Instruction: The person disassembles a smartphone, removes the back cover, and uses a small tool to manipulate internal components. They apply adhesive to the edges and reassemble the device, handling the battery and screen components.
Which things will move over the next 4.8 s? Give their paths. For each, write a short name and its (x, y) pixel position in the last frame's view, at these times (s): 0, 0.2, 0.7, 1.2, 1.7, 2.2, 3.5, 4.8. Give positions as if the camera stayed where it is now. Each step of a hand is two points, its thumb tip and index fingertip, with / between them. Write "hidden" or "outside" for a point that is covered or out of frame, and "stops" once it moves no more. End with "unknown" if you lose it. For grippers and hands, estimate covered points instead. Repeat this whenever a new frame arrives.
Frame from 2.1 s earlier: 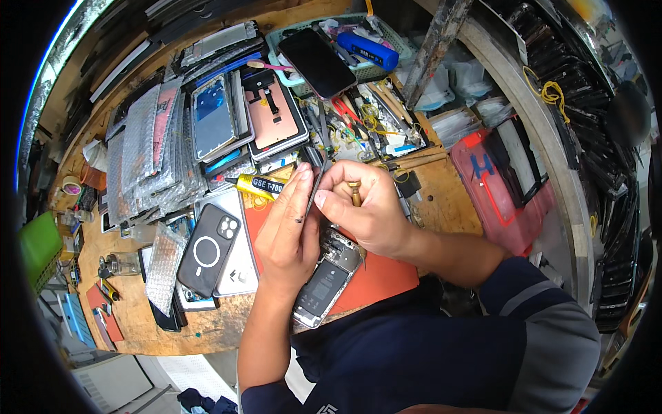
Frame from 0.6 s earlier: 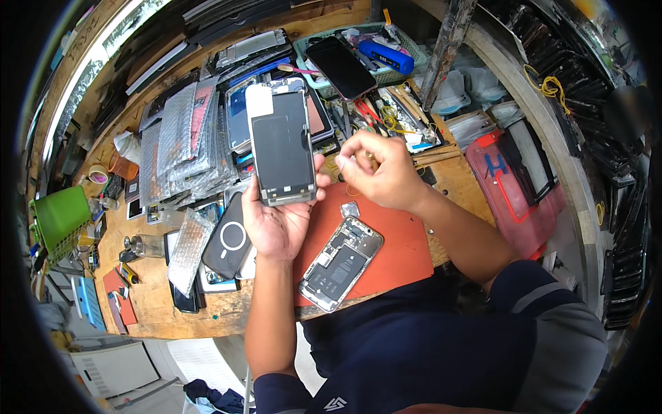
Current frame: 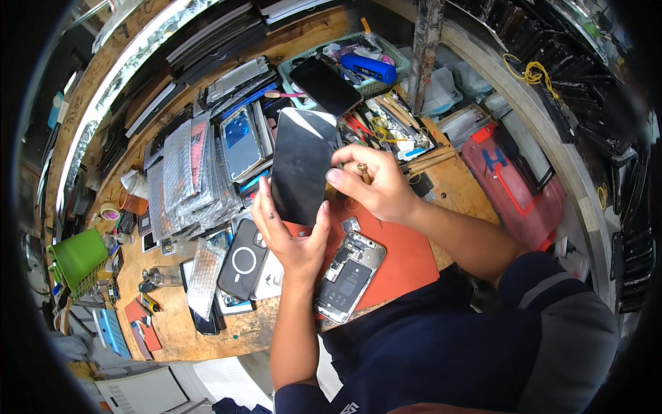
black phone screen assembly: (303, 166) (309, 171) (301, 219) (287, 212) (276, 209) (285, 214) (302, 209) (304, 212)
brass-handled small tool: (363, 172) (363, 165) (372, 166) (380, 167) (386, 168) stops
small black pad: (421, 185) (421, 185) (421, 185) (421, 185) (421, 185) (421, 185) (320, 167) (323, 179)
left hand: (325, 205)/(261, 178) (313, 207)/(264, 185) (244, 215)/(286, 171) (230, 211)/(270, 169) (241, 195)/(243, 169) (245, 200)/(251, 185) (321, 196)/(289, 192) (324, 200)/(298, 184)
right hand: (331, 174)/(335, 177) (330, 168)/(342, 179) (317, 210)/(328, 204) (338, 178)/(345, 174) (352, 222)/(347, 214) (396, 140)/(396, 132) (320, 177)/(317, 162) (323, 185)/(321, 175)

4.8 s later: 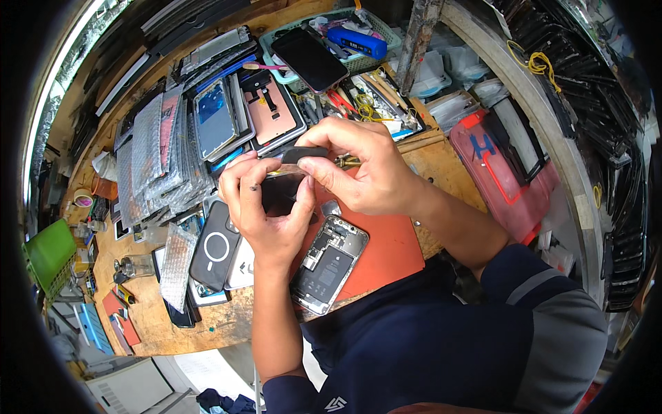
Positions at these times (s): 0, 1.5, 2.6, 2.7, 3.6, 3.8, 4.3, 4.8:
black phone screen assembly: (281, 194) (286, 195) (285, 205) (285, 206) (293, 210) (299, 210) (293, 218) (279, 213)
small black pad: (305, 155) (292, 167) (295, 166) (296, 162) (343, 131) stops
thin metal blade: hidden hidden (412, 176) (412, 176) (412, 176) (412, 176) (418, 167) (303, 207)
left hand: (304, 180)/(275, 161) (313, 183)/(275, 174) (297, 184)/(282, 181) (293, 185)/(279, 181) (276, 184)/(262, 176) (286, 186)/(272, 180) (293, 198)/(269, 201) (299, 206)/(268, 209)
right hand: (303, 163)/(301, 152) (316, 172)/(294, 157) (298, 174)/(286, 156) (297, 169)/(289, 153) (381, 127)/(385, 128) (416, 166)/(423, 163) (422, 163)/(424, 159) (315, 210)/(307, 200)

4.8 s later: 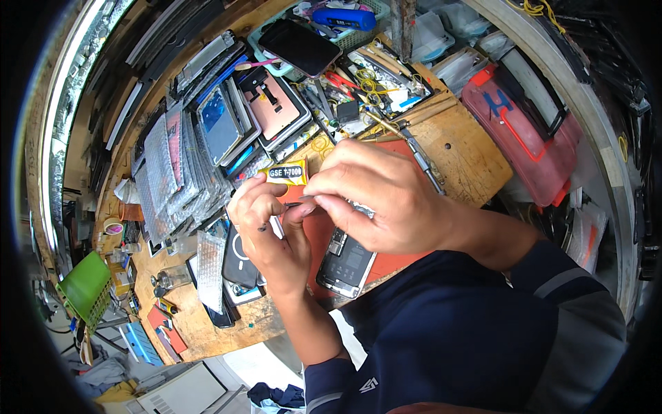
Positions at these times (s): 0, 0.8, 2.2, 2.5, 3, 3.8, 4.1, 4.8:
black phone screen assembly: (292, 206) (290, 205) (288, 203) (295, 205) (295, 205) (300, 199) (270, 189) (304, 153)
thin metal blade: (306, 199) (294, 203) (287, 200) (288, 195) (289, 190) hidden hidden hidden
clear squeeze bottle with needle tip: hidden hidden hidden hidden hidden hidden (159, 299) (205, 256)
left hand: (312, 195)/(280, 203) (310, 194)/(280, 203) (301, 193)/(282, 197) (277, 204)/(278, 197) (274, 196)/(271, 192) (275, 179)/(263, 178) (235, 174)/(225, 179) (257, 159)/(249, 146)
right hand: (324, 197)/(311, 189) (316, 203)/(301, 194) (311, 208)/(309, 200) (317, 199)/(299, 189) (312, 196)/(301, 188) (304, 187)/(287, 174) (200, 203)/(182, 200) (184, 244)/(178, 231)

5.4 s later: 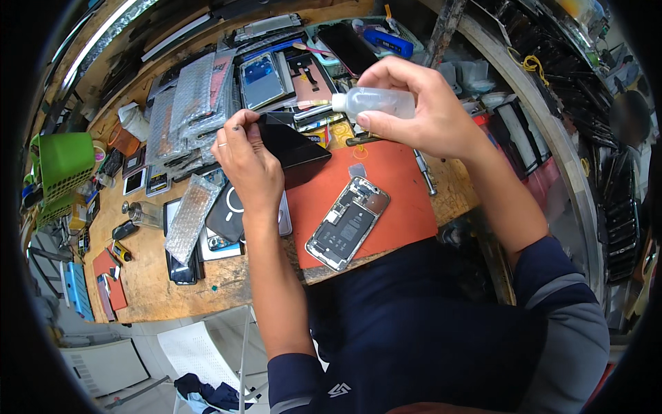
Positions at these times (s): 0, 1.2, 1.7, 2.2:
clear squeeze bottle with needle tip: (374, 102) (354, 111) stops
left hand: (252, 123)/(253, 114) (250, 137)/(255, 127) stops
right hand: (362, 119)/(360, 86) (334, 127)/(337, 108) (335, 128)/(340, 109) (336, 129)/(335, 101)

